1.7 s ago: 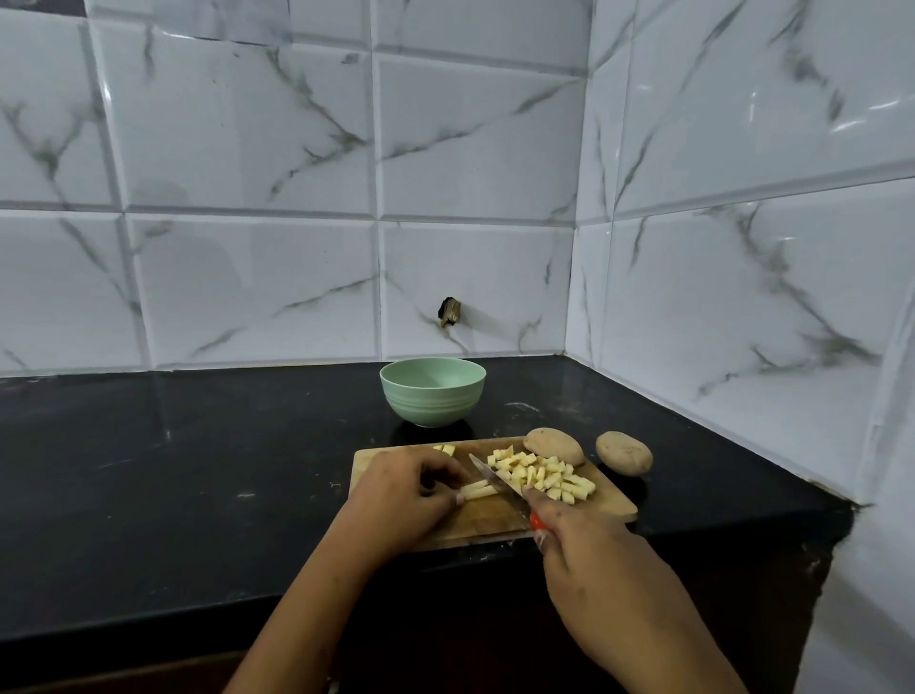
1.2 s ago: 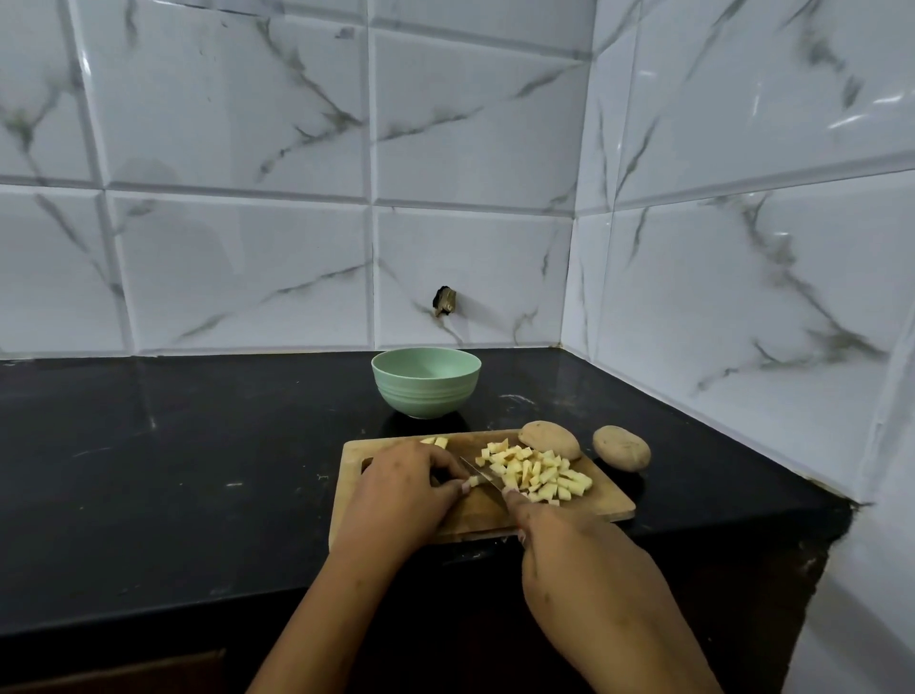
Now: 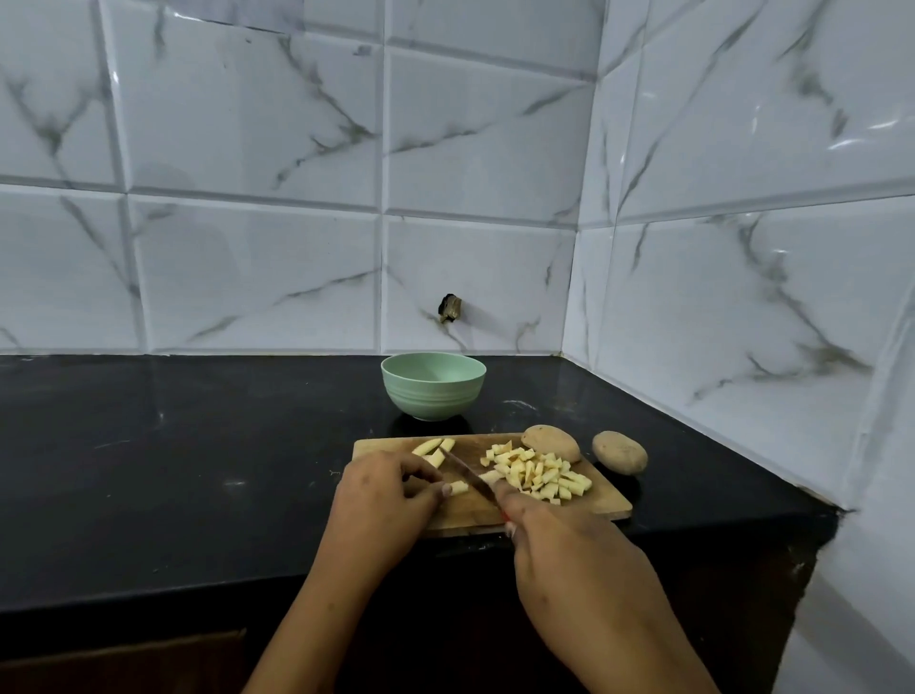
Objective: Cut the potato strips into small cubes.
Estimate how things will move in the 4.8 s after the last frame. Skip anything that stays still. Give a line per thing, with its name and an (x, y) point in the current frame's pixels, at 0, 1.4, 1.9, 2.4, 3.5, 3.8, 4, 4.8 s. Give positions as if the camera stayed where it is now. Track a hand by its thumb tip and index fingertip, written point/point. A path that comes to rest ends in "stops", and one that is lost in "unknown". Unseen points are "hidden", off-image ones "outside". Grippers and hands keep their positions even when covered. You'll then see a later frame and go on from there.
small knife with red handle: (490, 495) (506, 499) (501, 488) (487, 489) (475, 486) (482, 484) (466, 492) (458, 501)
peeled potato strips: (439, 454) (445, 445) (446, 464) (442, 481) (459, 480) (450, 483) (449, 485) (436, 491)
left hand: (449, 479)/(448, 468) (452, 445)/(444, 433) (434, 459)/(433, 454) (439, 478)/(440, 465) (460, 480)/(465, 475) (453, 481)/(454, 463) (451, 476)/(457, 468) (435, 484)/(441, 491)
right hand: (518, 508)/(491, 438) (526, 503)/(499, 451) (518, 490)/(500, 442) (517, 508)/(488, 444) (507, 529)/(481, 448) (507, 513)/(484, 440) (496, 536)/(470, 454) (485, 518)/(470, 476)

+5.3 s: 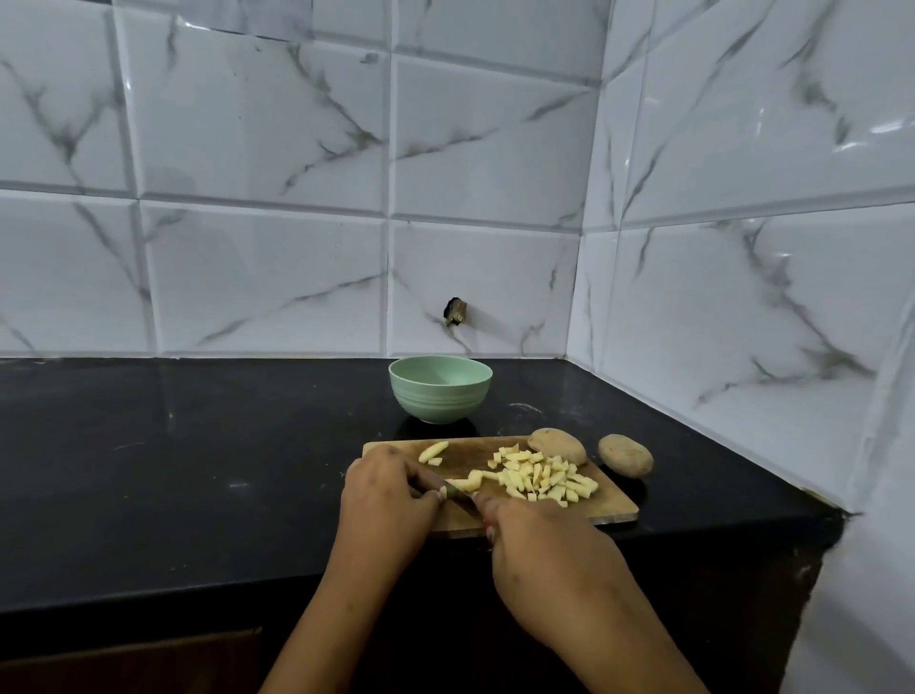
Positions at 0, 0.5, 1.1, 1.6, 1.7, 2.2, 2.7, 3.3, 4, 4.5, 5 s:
small knife with red handle: (466, 502) (506, 481) (527, 481) (514, 484) (497, 492) (482, 484) (470, 474) (463, 486) (449, 493) (445, 490) (440, 494)
pile of diced potato: (542, 477) (542, 477) (522, 464) (532, 471) stops
short potato strips: (433, 451) (441, 443) (441, 447) (442, 446) (442, 449) (448, 476) (449, 477) (438, 479) (431, 483) (424, 485) hidden
left hand: (440, 485)/(446, 494) (447, 434)/(459, 423) (449, 453)/(437, 450) (455, 436)/(457, 426) (440, 436)/(440, 423) (441, 462)/(448, 457) (447, 462)/(448, 460) (442, 471)/(442, 467) (426, 474)/(425, 470) (426, 476)/(424, 484) (421, 466)/(426, 470)
right hand: (496, 508)/(461, 468) (525, 473)/(498, 439) (542, 474)/(518, 453) (531, 480)/(506, 453) (516, 479)/(492, 452) (501, 478)/(483, 433) (498, 485)/(473, 430) (490, 501)/(464, 442) (474, 509)/(449, 450) (469, 496)/(445, 439) (470, 508)/(458, 474)

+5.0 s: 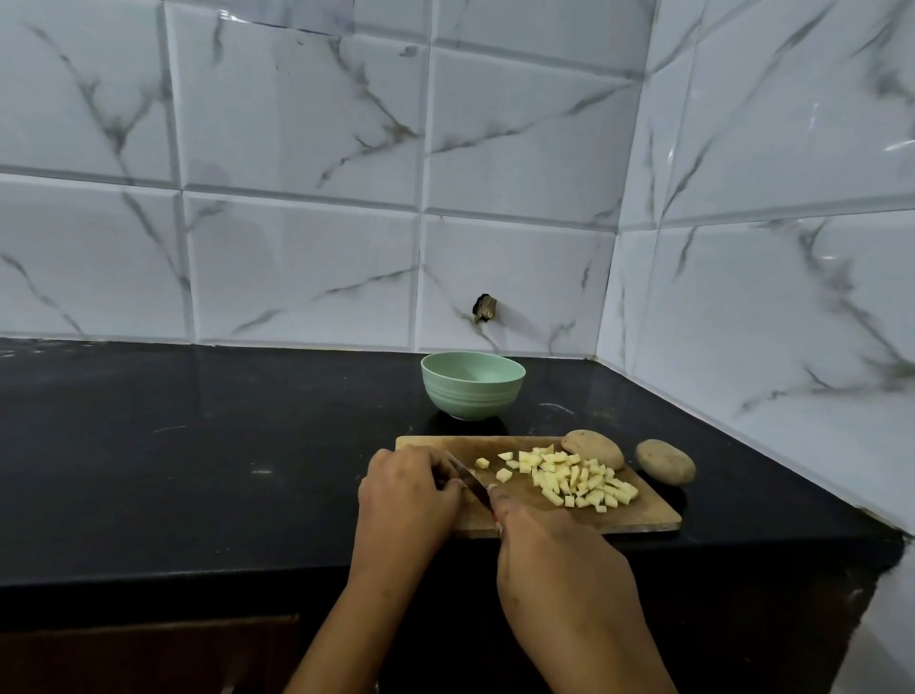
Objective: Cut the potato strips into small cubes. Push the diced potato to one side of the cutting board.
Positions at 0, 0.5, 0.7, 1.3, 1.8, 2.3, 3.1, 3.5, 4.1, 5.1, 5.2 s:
small knife with red handle: (479, 492) (473, 490) (524, 489) (592, 454) (643, 442) (648, 432) (667, 430) (669, 431) (669, 431) (643, 402) (641, 399)
pile of diced potato: (573, 478) (573, 478) (571, 473) (569, 477) (589, 478) (610, 483) (599, 480) (599, 480) (599, 480) hidden hidden
oblong unpeeled potato piece: (593, 448) (593, 448) (593, 448) (593, 448) (593, 448) (593, 448) (593, 448) (603, 449) (484, 424) (479, 454) (479, 454)
left hand: (457, 462)/(462, 467) (455, 464)/(456, 466) (463, 460)/(462, 460) (504, 442)/(506, 434) (563, 455)/(522, 426) (601, 447)/(549, 424) (589, 425)/(603, 412) (610, 460)/(626, 449) (503, 421)/(496, 423) (597, 406)/(582, 436) (596, 402)/(584, 433)
right hand: (510, 508)/(497, 473) (503, 528)/(495, 499) (547, 481)/(524, 446) (614, 459)/(592, 443) (633, 464)/(636, 461) (635, 473)/(642, 451) (652, 464)/(654, 444) (657, 465)/(658, 445) (654, 463)/(654, 450) (624, 409)/(613, 417) (623, 407)/(611, 413)

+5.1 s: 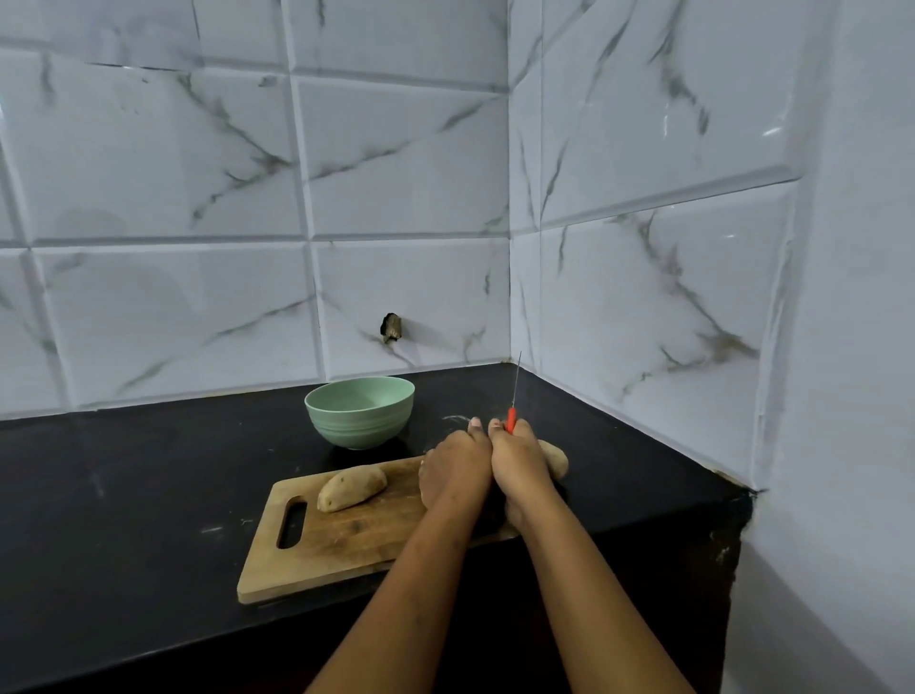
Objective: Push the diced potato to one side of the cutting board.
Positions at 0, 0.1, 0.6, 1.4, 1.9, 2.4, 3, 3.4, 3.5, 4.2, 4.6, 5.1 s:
small knife with red handle: (513, 406) (513, 403) (499, 398) (515, 400) (539, 409) (534, 411) (535, 405) (541, 408) (539, 406) (536, 404) (539, 405) (554, 409)
pile of diced potato: hidden hidden (490, 503) (491, 481) (492, 467) (492, 472) (493, 478) (497, 480) (498, 476) (486, 479) stops
left hand: (473, 417)/(470, 447) (472, 413)/(472, 444) (457, 396)/(477, 422) (452, 392)/(464, 421) (429, 409)/(443, 421) (448, 411)/(462, 413) (420, 397)/(452, 400) (443, 394)/(462, 395) (451, 393)/(468, 389) (406, 400)/(420, 412) (414, 408)/(433, 413) (373, 428)/(375, 398)
right hand: (495, 417)/(489, 425) (495, 414)/(489, 421) (476, 412)/(471, 419) (502, 415)/(493, 424) (520, 428)/(511, 435) (512, 427)/(506, 437) (516, 422)/(506, 424) (519, 424)/(509, 428) (516, 422)/(505, 425) (516, 423)/(507, 427) (519, 427)/(510, 430) (533, 430)/(524, 433)

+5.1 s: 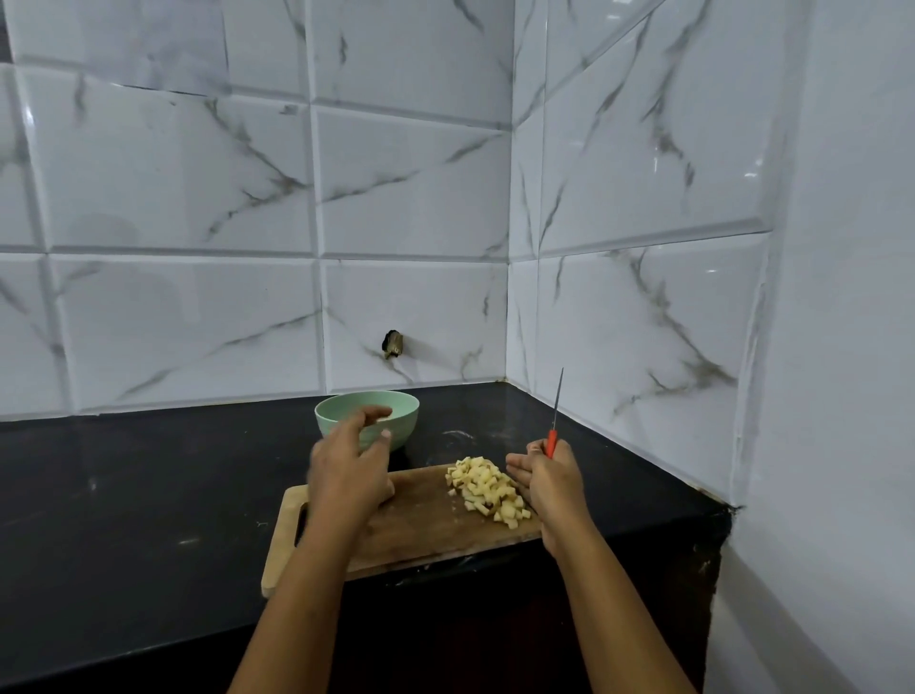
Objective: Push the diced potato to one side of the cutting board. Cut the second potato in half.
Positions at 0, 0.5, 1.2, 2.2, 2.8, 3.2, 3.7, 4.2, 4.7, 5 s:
small knife with red handle: (553, 426) (442, 449) (425, 509) (422, 491) (405, 489) (423, 536) (416, 501) (403, 495) (412, 523) (425, 502)
oblong unpeeled potato piece: (371, 500) (380, 507) (401, 504) stops
left hand: (387, 438)/(389, 411) (382, 504)/(394, 477) (405, 511)/(403, 468) (402, 512)/(400, 470) (399, 510)/(402, 474) (403, 514)/(398, 475) (399, 509)/(411, 490) (397, 508)/(404, 474) (399, 511)/(401, 477) (398, 511)/(396, 475)
right hand: (533, 445)/(524, 448) (441, 467)/(441, 477) (435, 528)/(431, 489) (438, 517)/(430, 458) (414, 519)/(411, 484) (438, 552)/(422, 533) (432, 503)/(414, 483) (411, 524)/(405, 488) (424, 561)/(411, 533) (439, 510)/(422, 491)

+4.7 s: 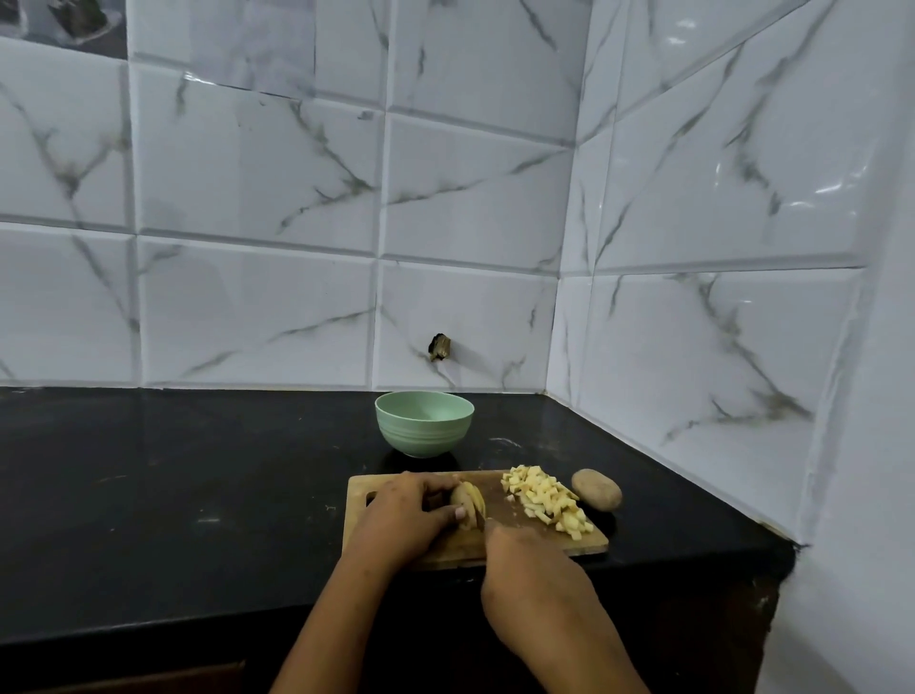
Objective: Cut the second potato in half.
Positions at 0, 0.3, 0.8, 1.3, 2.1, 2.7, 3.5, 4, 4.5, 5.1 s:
small knife with red handle: (483, 522) (498, 503) (482, 512) (470, 491) (505, 522) (474, 503) (462, 509) (474, 521) (486, 533) hidden
right hand: (496, 560)/(480, 532) (514, 512)/(493, 492) (497, 517)/(483, 471) (479, 524)/(468, 498) (517, 525)/(493, 496) (489, 513)/(474, 477) (474, 539)/(462, 505) (479, 551)/(469, 525) (500, 552)/(492, 532) (493, 539)/(484, 528)

